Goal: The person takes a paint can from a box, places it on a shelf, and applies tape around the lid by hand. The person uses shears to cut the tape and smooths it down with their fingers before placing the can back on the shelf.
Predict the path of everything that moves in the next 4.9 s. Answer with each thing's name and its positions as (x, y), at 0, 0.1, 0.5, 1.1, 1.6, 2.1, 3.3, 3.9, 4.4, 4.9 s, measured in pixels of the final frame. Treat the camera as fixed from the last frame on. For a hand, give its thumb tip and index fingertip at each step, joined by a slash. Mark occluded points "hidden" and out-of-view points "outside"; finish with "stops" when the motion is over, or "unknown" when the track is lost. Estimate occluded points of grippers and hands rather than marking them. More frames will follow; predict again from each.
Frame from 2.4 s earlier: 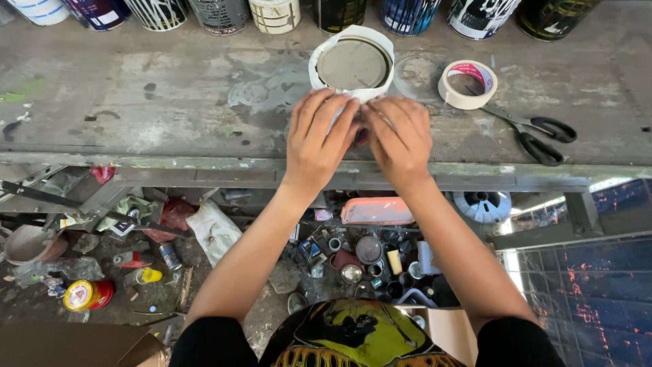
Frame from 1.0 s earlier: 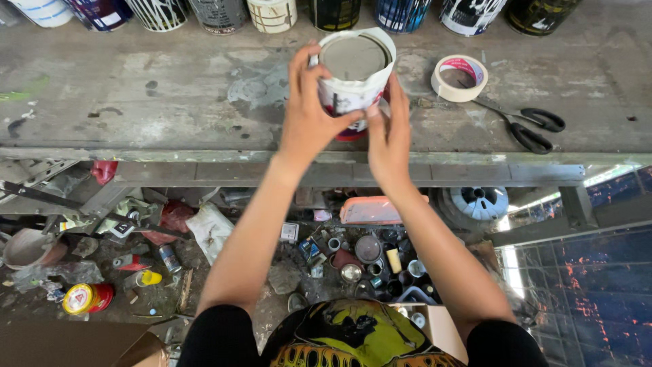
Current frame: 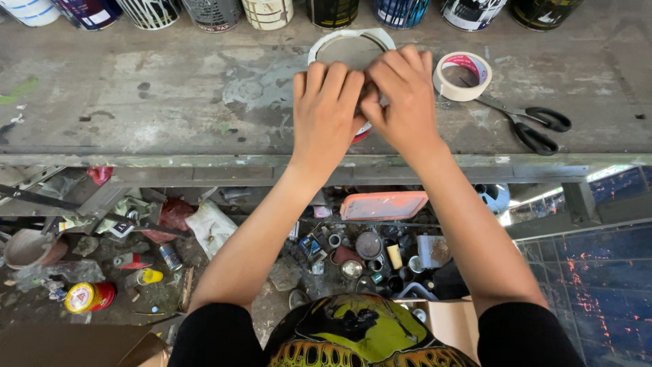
left hand: (364, 106)/(361, 81) (366, 100)/(361, 76) (371, 112)/(348, 79) (354, 108)/(350, 89) (356, 102)/(352, 84) (363, 127)/(319, 80) (355, 90)/(351, 75) (369, 108)/(366, 78) (375, 107)/(365, 77) (356, 118)/(299, 50)
right hand: (369, 90)/(372, 79) (369, 84)/(374, 75) (403, 59)/(399, 36) (367, 107)/(370, 96) (364, 95)/(367, 84) (399, 82)/(400, 60) (365, 90)/(364, 79) (390, 90)/(393, 78) (386, 74)/(389, 69) (354, 117)/(388, 33)

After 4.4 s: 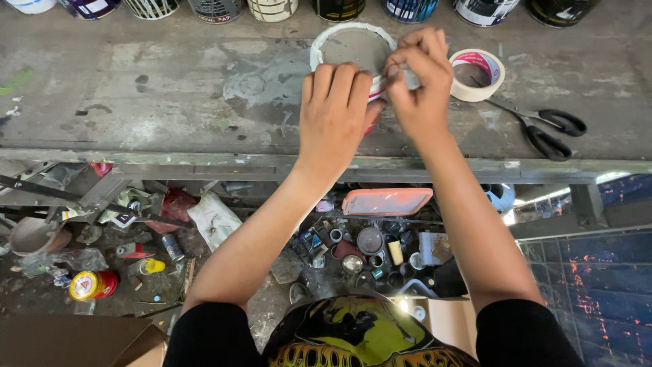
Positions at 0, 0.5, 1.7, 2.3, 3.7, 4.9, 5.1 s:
white and red paint can: (357, 69) (348, 70) outside outside stops
dark paint can with white drips and pale lid: hidden hidden hidden hidden outside (136, 252) (257, 181)
left hand: (378, 106)/(368, 76) (358, 117)/(300, 45) outside outside outside (184, 287)/(110, 238) (273, 227)/(221, 160)
right hand: (390, 71)/(393, 67) (356, 116)/(393, 28) outside outside (144, 355)/(120, 347) (194, 292)/(183, 185) (281, 233)/(303, 126)

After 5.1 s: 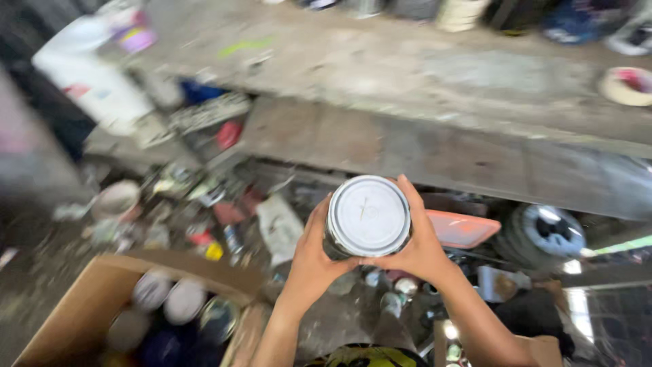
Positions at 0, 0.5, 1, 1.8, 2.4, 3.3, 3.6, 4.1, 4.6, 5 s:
dark paint can with white drips and pale lid: (368, 219) (508, 93) (489, 87) (480, 112) (504, 98) stops
roll of masking tape: (629, 86) (629, 86) (629, 86) (602, 138) (571, 143) (572, 158) (570, 155) (564, 147) (602, 110) (592, 99)
left hand: (362, 258)/(331, 195) (479, 142)/(453, 70) (467, 134)/(449, 72) (470, 132)/(444, 77) (549, 167)/(550, 140) (534, 157)/(527, 147) (537, 157)/(525, 148) (497, 144)/(501, 122) (475, 112)/(472, 104) (471, 102)/(465, 97)
right hand: (366, 264)/(400, 178) (485, 135)/(569, 27) (498, 125)/(563, 52) (599, 142)/(611, 134) (549, 171)/(563, 153) (535, 188)/(548, 169) (534, 182)/(546, 166) (535, 180)/(547, 166) (551, 118)/(574, 119) (541, 105)/(565, 114)

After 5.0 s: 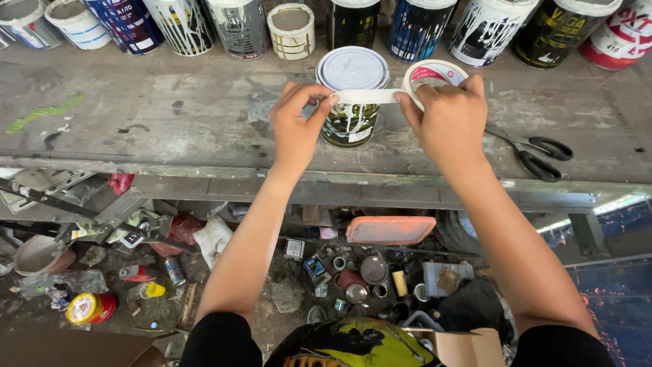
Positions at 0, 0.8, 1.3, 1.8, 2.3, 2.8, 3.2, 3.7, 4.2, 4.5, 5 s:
roll of masking tape: (435, 87) (423, 96) (432, 68) (431, 77) (426, 89) (429, 73) (422, 78) (431, 72) (413, 70) (412, 75) (428, 77)
left hand: (334, 100)/(327, 94) (350, 113)/(315, 26) (335, 103)/(331, 32) (389, 114)/(298, 57) (359, 114)/(306, 23) (359, 114)/(321, 28) (388, 100)/(293, 49) (361, 109)/(301, 27) (363, 115)/(296, 35) (383, 100)/(290, 53) (360, 113)/(307, 26)
right hand: (397, 97)/(420, 103) (407, 120)/(418, 105) (396, 89)/(418, 85) (397, 93)/(417, 94) (393, 110)/(419, 106) (391, 91)/(414, 88) (401, 106)/(415, 88) (395, 95)/(418, 78) (385, 92)/(405, 79) (401, 108)/(407, 89) (394, 102)/(424, 92)

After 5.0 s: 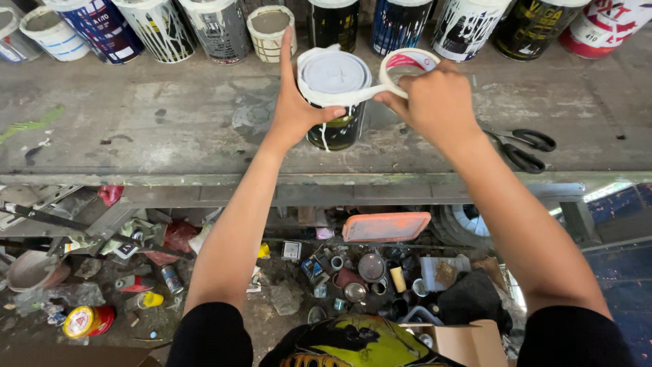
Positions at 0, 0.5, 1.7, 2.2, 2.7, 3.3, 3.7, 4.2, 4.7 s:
roll of masking tape: (410, 74) (395, 80) (396, 72) (408, 80) (393, 70) (390, 79) (404, 66) (409, 68) (421, 58)
black-handled scissors: (513, 145) (513, 145) (513, 145) (513, 145) (513, 145) (513, 145) (513, 145) (513, 145) (527, 132)
left hand: (345, 113)/(286, 29) (351, 122)/(280, 45) (342, 113)/(281, 33) (354, 111)/(278, 42) (331, 113)/(291, 32) (354, 101)/(272, 40) (345, 114)/(293, 32) (386, 43)/(373, 33) (417, 49)/(414, 34)
right hand: (379, 101)/(408, 89) (365, 102)/(383, 82) (374, 99)/(384, 83) (385, 114)/(406, 103) (372, 88)/(387, 87) (373, 102)/(380, 90) (375, 90)/(392, 84) (373, 95)/(397, 85) (515, 142)/(534, 122)

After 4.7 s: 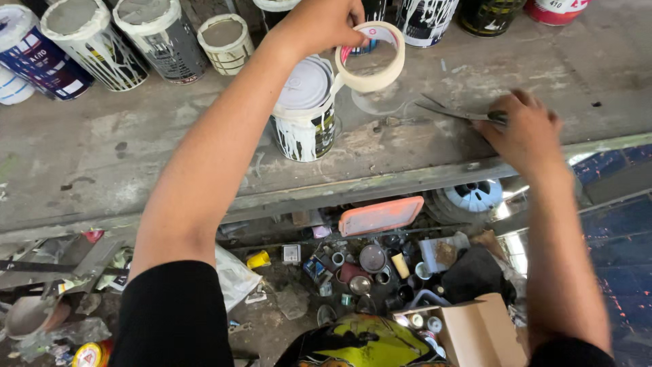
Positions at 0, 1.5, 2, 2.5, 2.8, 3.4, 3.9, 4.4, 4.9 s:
dark paint can with white drips and pale lid: (305, 108) (305, 108) (305, 108) (305, 108) (305, 108) (294, 118) (299, 118) (288, 120) (291, 118)
roll of masking tape: (370, 56) (373, 51) (387, 65) (402, 81) (378, 112) (379, 117) stops
black-handled scissors: (487, 117) (404, 134) (450, 117) (439, 129) (428, 139) stops
right hand: (478, 127)/(494, 103) (418, 160)/(426, 160) (459, 137)/(486, 98) (400, 114)/(410, 91) (376, 125)/(387, 92) (334, 103)/(346, 97) (350, 104)/(330, 84) (310, 158)/(303, 147) (317, 135)/(305, 118)

